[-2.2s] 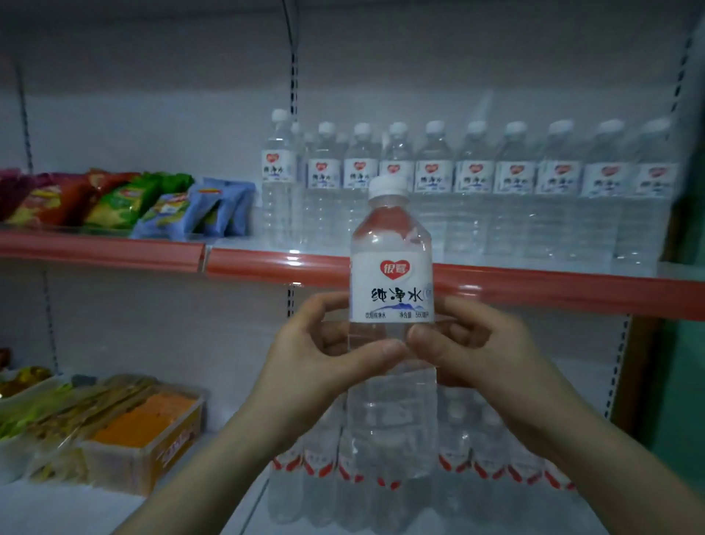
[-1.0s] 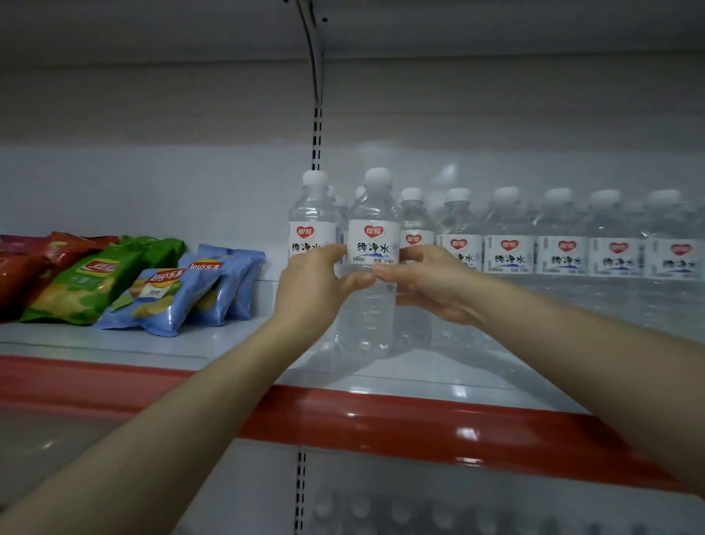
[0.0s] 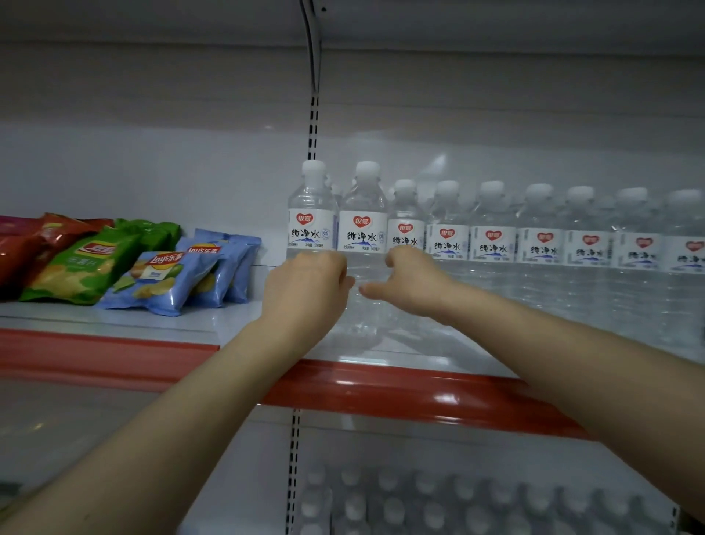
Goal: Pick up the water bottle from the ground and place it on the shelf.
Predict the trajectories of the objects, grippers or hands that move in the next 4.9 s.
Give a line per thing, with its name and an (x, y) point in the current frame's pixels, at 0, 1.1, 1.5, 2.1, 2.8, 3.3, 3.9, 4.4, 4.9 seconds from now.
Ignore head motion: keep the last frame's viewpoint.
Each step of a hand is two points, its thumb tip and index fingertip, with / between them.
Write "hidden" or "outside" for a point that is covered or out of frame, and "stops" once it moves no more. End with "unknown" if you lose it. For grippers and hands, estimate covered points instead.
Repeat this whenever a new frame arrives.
clear water bottle with white label: hidden hidden hidden hidden hidden hidden hidden outside (480, 208)

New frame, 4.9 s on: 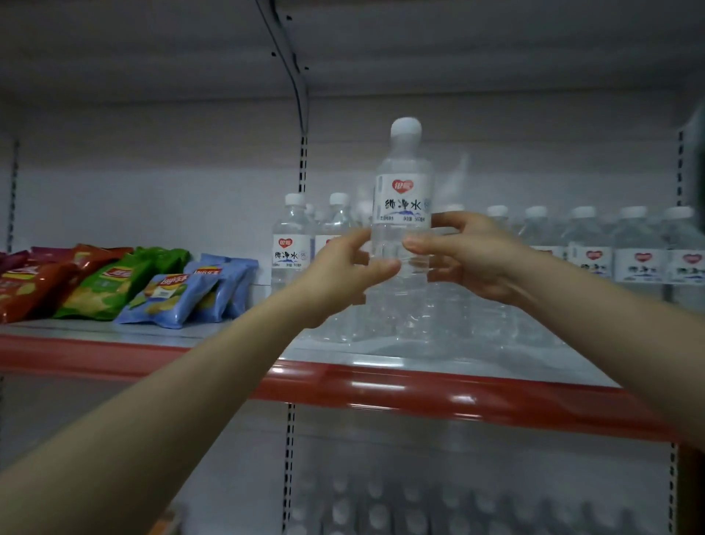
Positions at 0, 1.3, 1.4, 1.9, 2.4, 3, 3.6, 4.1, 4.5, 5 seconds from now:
clear water bottle with white label: (401, 232) (378, 271) (378, 271) (378, 272) (379, 265) stops
left hand: (401, 260)/(398, 238) (367, 300)/(355, 312) (368, 300)/(356, 312) (357, 289)/(353, 302) (265, 434)/(268, 437) outside unknown
right hand: (399, 245)/(406, 223) (366, 297)/(381, 288) (367, 296)/(383, 285) (374, 298)/(390, 298) (255, 441)/(255, 436) outside unknown

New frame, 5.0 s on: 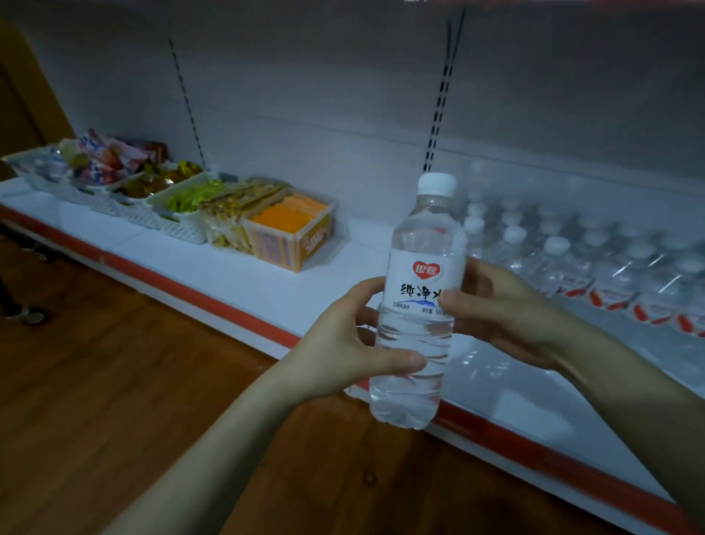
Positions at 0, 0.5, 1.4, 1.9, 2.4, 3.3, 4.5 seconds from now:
clear water bottle with white label: (419, 303) (650, 187) hidden outside outside outside outside
left hand: (422, 366)/(409, 283) (600, 301)/(566, 181) outside outside outside outside outside
right hand: (445, 310)/(411, 271) (612, 258)/(603, 156) outside outside outside outside outside

